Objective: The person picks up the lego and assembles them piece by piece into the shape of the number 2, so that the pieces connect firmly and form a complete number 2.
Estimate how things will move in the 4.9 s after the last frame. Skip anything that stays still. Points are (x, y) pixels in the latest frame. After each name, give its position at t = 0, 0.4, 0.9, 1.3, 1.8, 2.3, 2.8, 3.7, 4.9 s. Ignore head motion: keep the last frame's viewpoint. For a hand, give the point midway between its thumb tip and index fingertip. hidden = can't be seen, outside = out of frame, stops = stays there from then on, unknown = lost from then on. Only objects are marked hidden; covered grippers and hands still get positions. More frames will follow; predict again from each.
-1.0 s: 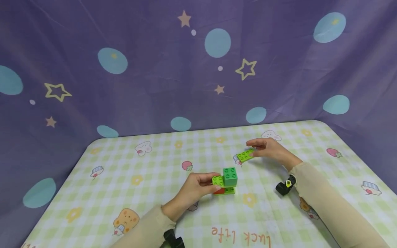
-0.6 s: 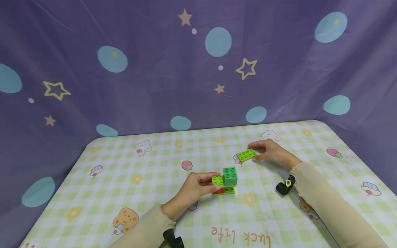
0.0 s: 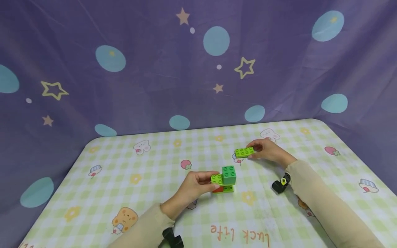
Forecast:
lime green lego plate: (244, 152) (237, 147) (227, 160) (224, 168) stops
right hand: (243, 152) (236, 148) (227, 161) (224, 168) stops

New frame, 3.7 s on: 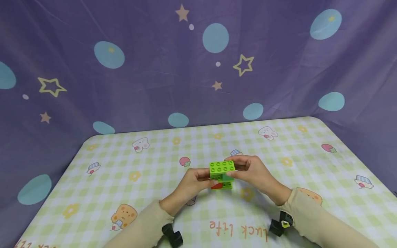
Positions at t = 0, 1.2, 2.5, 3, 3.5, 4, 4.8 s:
lime green lego plate: (222, 167) (222, 167) (222, 167) (222, 167) (221, 167) (221, 166) (215, 156)
red and green lego stack: (222, 181) (222, 181) (222, 181) (222, 181) (221, 182) (221, 181) (215, 175)
left hand: (215, 176) (214, 176) (210, 177) (206, 177) (209, 180) (207, 179) (202, 173)
right hand: (221, 167) (220, 167) (229, 169) (228, 170) (228, 170) (227, 169) (222, 163)

